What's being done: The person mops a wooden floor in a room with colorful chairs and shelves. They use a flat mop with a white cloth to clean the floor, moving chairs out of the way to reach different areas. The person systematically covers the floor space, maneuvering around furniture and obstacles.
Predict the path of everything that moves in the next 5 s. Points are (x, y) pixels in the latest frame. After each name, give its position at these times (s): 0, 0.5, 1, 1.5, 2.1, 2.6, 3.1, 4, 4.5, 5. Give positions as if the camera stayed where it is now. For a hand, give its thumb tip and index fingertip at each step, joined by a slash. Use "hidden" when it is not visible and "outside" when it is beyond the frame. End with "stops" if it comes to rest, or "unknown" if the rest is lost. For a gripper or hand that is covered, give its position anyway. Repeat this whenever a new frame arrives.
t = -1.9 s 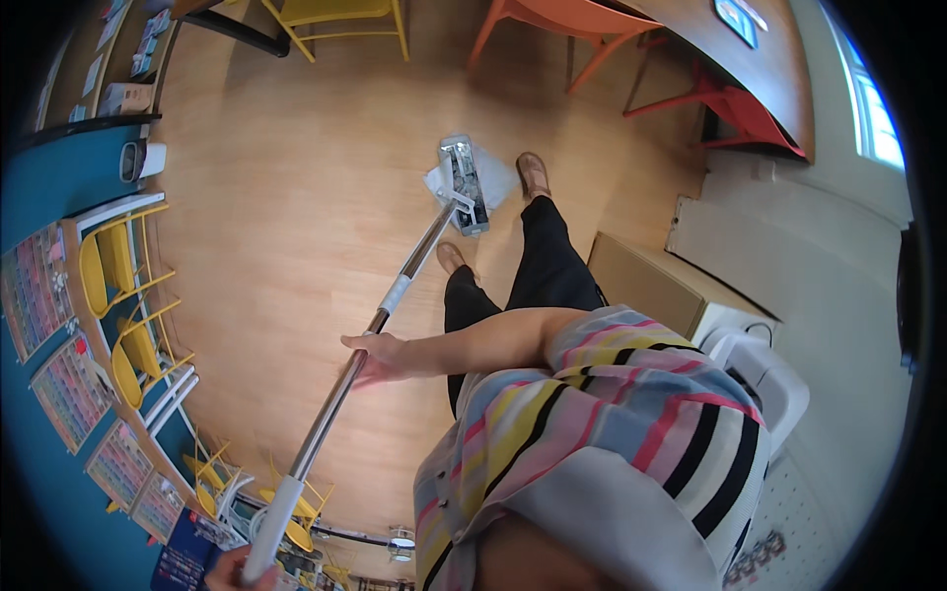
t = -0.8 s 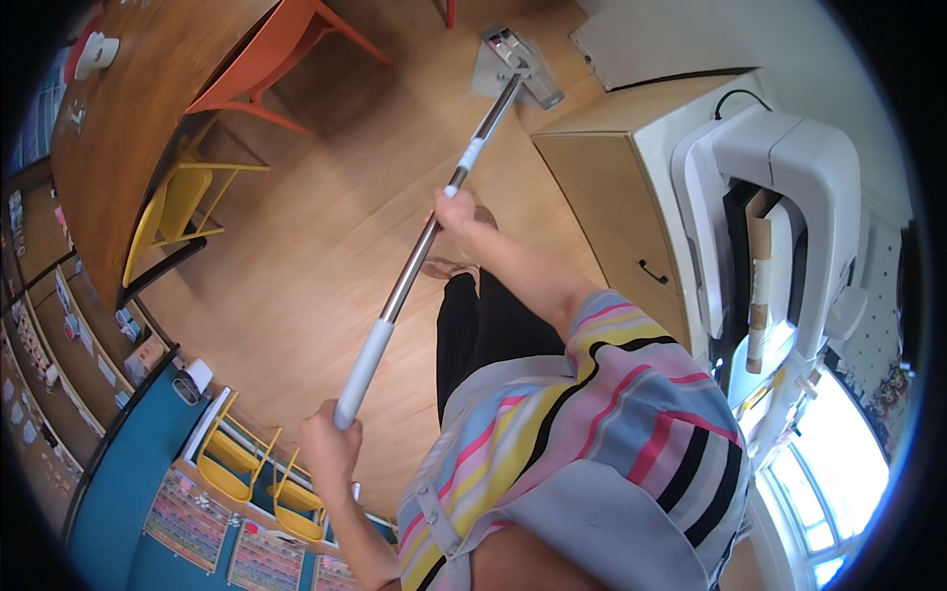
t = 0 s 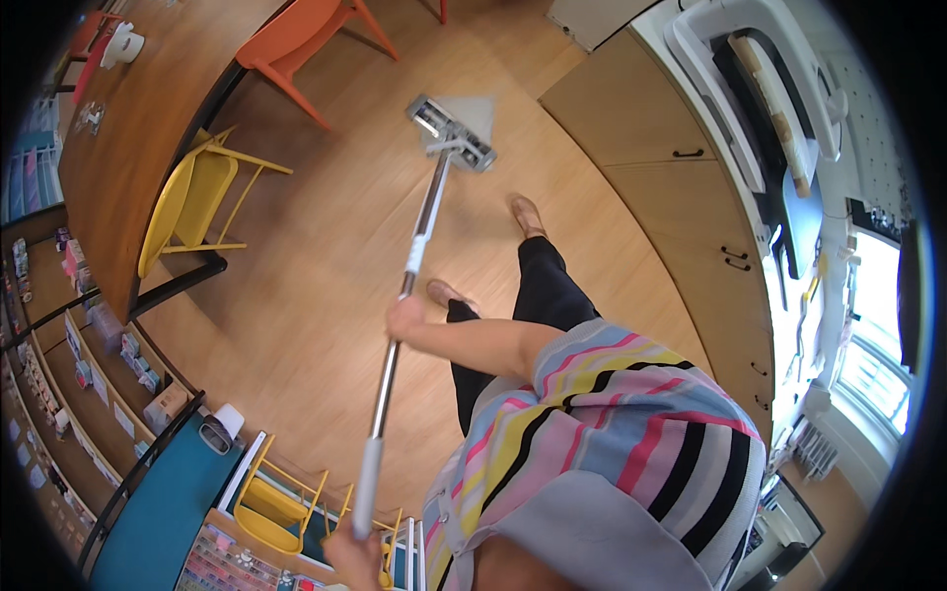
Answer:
flat mop with white cloth: (414, 259) (398, 256) (608, 229) (688, 332) (618, 284) (416, 291) (439, 301) (611, 414) (483, 403) (294, 395)
left hand: (373, 532)/(361, 517) (254, 565)/(247, 564) (458, 380)/(453, 354) (638, 347)/(644, 332) (469, 391)/(474, 368) (313, 540)/(302, 526) (286, 568)/(274, 560) (512, 485)/(524, 478) (319, 529)/(319, 523) (322, 572)/(314, 569)
right hand: (386, 309)/(396, 313) (340, 283)/(342, 297) (537, 218)/(535, 225) (650, 323)/(646, 328) (557, 274)/(551, 282) (372, 317)/(374, 324) (365, 304)/(363, 312) (589, 389)/(581, 394) (448, 380)/(442, 390) (303, 417)/(313, 428)

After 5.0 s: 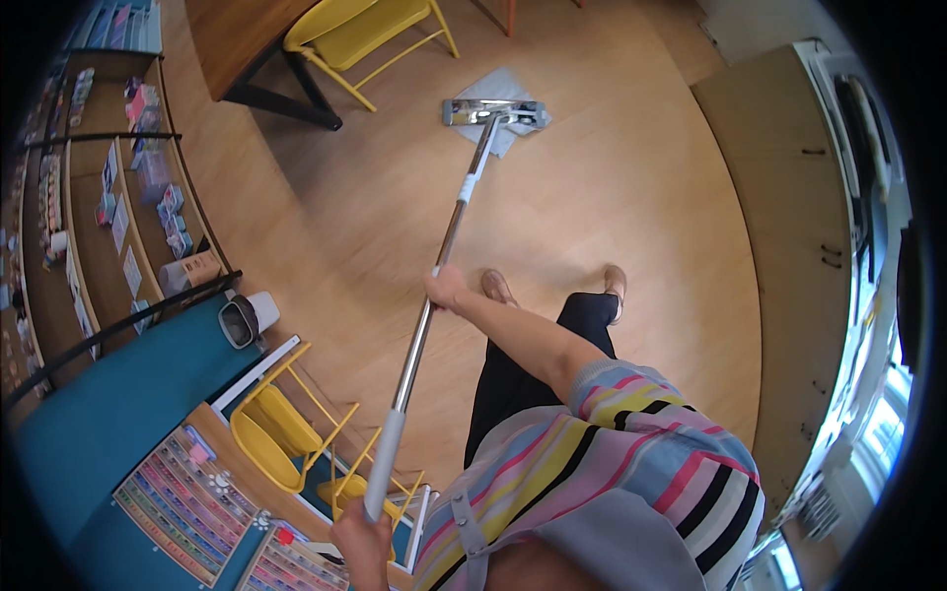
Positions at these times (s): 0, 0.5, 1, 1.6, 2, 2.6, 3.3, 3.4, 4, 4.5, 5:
flat mop with white cloth: (456, 222) (428, 198) (407, 159) (410, 298) (378, 301) (373, 252) (347, 226) (344, 224) (333, 255) (326, 265) (375, 223)
yellow folding chair: (363, 33) (363, 33) (363, 33) (363, 33) (363, 33) (363, 33) (406, 14) (411, 8) (395, 9) stops
left hand: (381, 514)/(369, 508) (423, 500)/(425, 507) (413, 422)/(410, 432) (467, 559)/(465, 558) (408, 562)/(402, 563) (345, 587)/(332, 590) (211, 572)/(184, 558) (204, 565)/(181, 555) (268, 581)/(259, 581) (333, 544)/(331, 548) (481, 512)/(479, 509)
right hand: (428, 274)/(435, 294) (421, 282)/(432, 297) (416, 209)/(427, 223) (426, 365)/(442, 376) (382, 368)/(405, 381) outside/(398, 9) outside outside (394, 240)/(401, 259) (364, 306)/(365, 326) (417, 277)/(428, 300)

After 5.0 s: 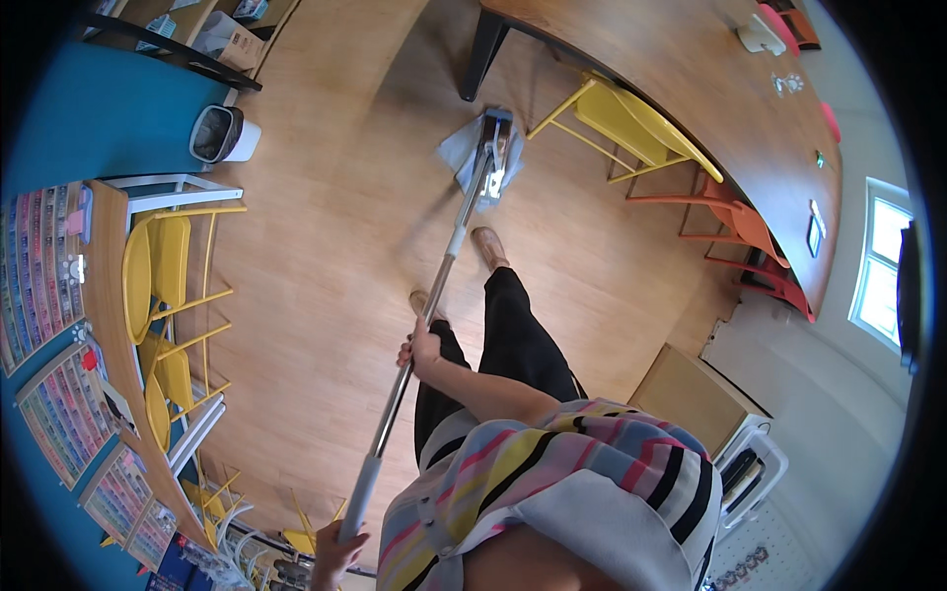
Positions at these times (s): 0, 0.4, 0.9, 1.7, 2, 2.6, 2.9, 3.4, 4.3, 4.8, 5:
flat mop with white cloth: (450, 259) (499, 169) (510, 144) (412, 311) (397, 244) (405, 57) (394, 24) (302, 151) (295, 261) (261, 186) (275, 203)
left hand: (366, 533)/(360, 527) (444, 420)/(430, 416) (484, 354)/(468, 335) (395, 524)/(385, 507) (387, 502)/(377, 486) (345, 246)/(334, 231) (340, 146)/(344, 149) (351, 353)/(361, 344) (415, 485)/(420, 474) (357, 346)/(374, 336) (383, 382)/(397, 371)
right hand: (423, 312)/(412, 334) (491, 192)/(475, 218) (508, 148)/(498, 172) (407, 378)/(408, 403) (401, 293)/(395, 318) (415, 82)/(400, 107) (421, 36)/(413, 56) (328, 161)/(337, 178) (333, 290)/(349, 310) (295, 189)/(310, 202) (310, 213)/(325, 227)

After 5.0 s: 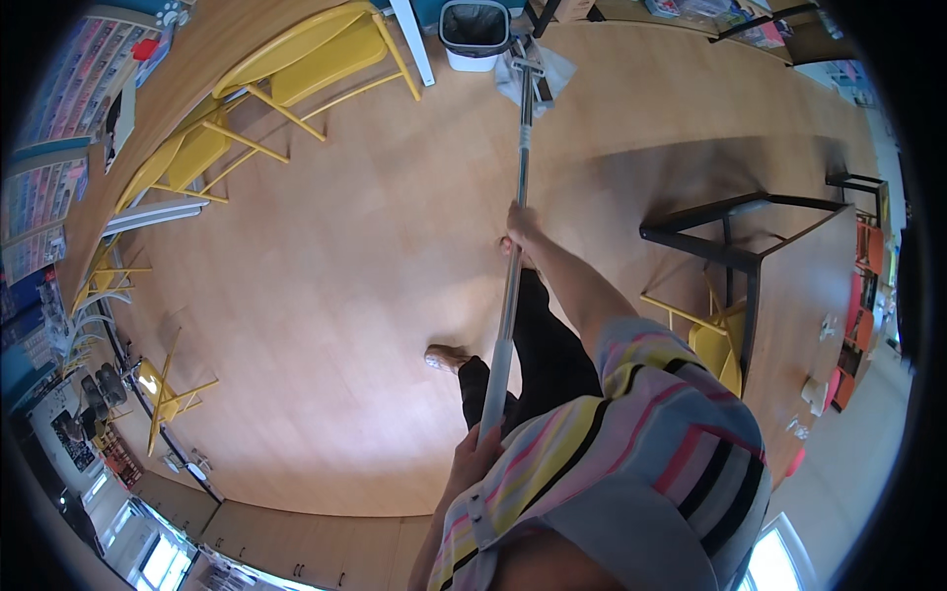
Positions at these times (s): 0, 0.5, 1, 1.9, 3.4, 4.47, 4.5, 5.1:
flat mop with white cloth: (522, 177) (466, 289) (449, 264) (375, 192) (249, 247) (302, 380) (305, 390) (220, 299)
left hand: (494, 429)/(501, 423) (429, 534)/(439, 528) (431, 515)/(445, 509) (440, 403)/(447, 398) (299, 442)/(305, 441) (363, 566)/(369, 561) (363, 566)/(369, 560) (273, 470)/(280, 466)
right hand: (512, 203)/(507, 225) (457, 358)/(461, 381) (446, 305)/(446, 325) (393, 203)/(402, 226) (286, 247)/(293, 266) (347, 420)/(358, 437) (348, 423)/(359, 441) (250, 300)/(259, 321)

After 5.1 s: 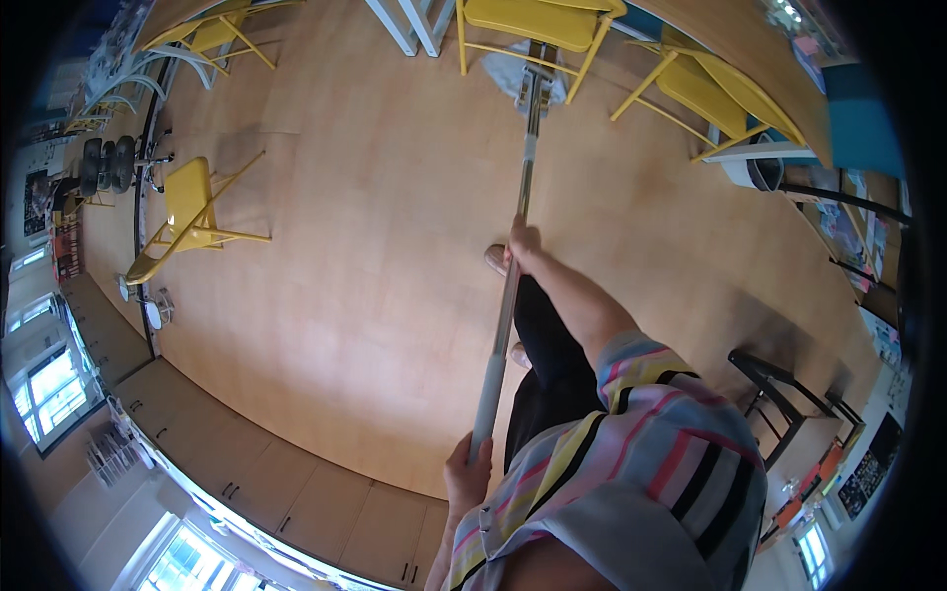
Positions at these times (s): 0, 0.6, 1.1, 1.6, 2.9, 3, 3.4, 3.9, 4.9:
flat mop with white cloth: (525, 189) (469, 230) (406, 250) (384, 218) (265, 119) (260, 110) (240, 105) (246, 76) (235, 128)
left hand: (490, 443)/(485, 437) (435, 495)/(436, 488) (420, 482)/(445, 476) (397, 477)/(421, 475) (181, 335)/(188, 331) (175, 306)/(182, 302) (163, 287)/(171, 285) (185, 223)/(199, 227) (164, 342)/(171, 349)
right hand: (519, 210)/(511, 238) (464, 276)/(462, 304) (422, 290)/(433, 307) (392, 294)/(407, 314) (281, 170)/(281, 191) (284, 150)/(283, 169) (268, 138)/(271, 156) (274, 108)/(280, 114) (248, 177)/(248, 195)

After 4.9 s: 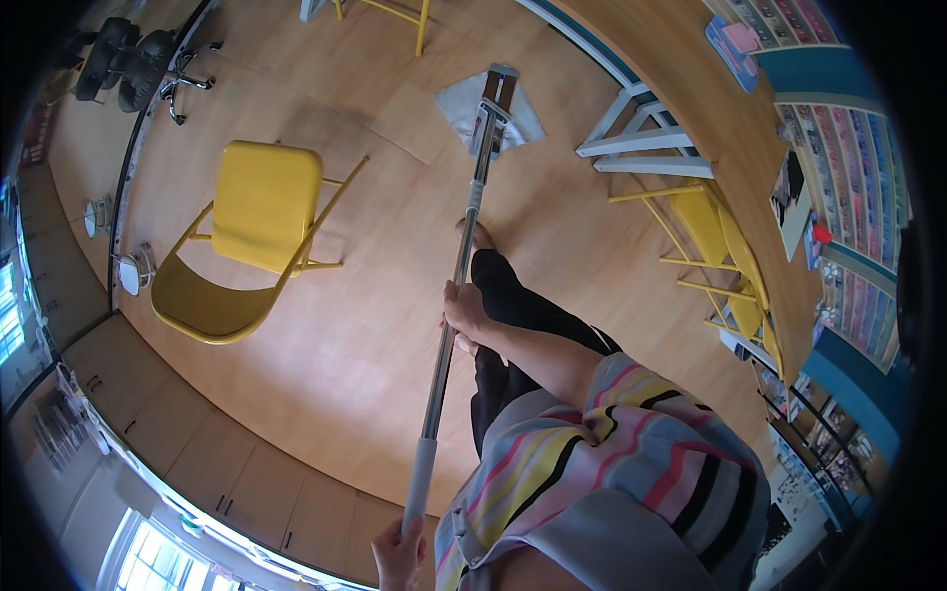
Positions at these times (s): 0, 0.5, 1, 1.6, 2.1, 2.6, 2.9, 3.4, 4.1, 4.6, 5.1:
flat mop with white cloth: (469, 225) (480, 167) (478, 257) (486, 193) (458, 61) (478, 196) (423, 258) (290, 123) (116, 128) (111, 135) (191, 67)
yellow folding chair: (257, 229) (257, 229) (257, 229) (257, 229) (257, 229) (257, 229) (257, 229) (257, 229) (256, 227) (290, 187) (425, 130)
left hand: (417, 523)/(423, 526) (428, 437)/(433, 446) (443, 516)/(443, 512) (488, 471)/(499, 473) (535, 243)/(561, 243) (500, 466)/(521, 470) (489, 490)/(507, 488) (337, 327)/(340, 313) (22, 225)/(25, 215) unknown
right hand: (446, 282)/(447, 310) (461, 201)/(461, 224) (456, 303)/(463, 318) (479, 267)/(490, 278) (470, 89)/(480, 96) (489, 271)/(499, 278) (447, 325)/(462, 338) (311, 139)/(327, 151) (258, 310)/(269, 325) (336, 210)/(339, 209) (507, 183)/(503, 177)

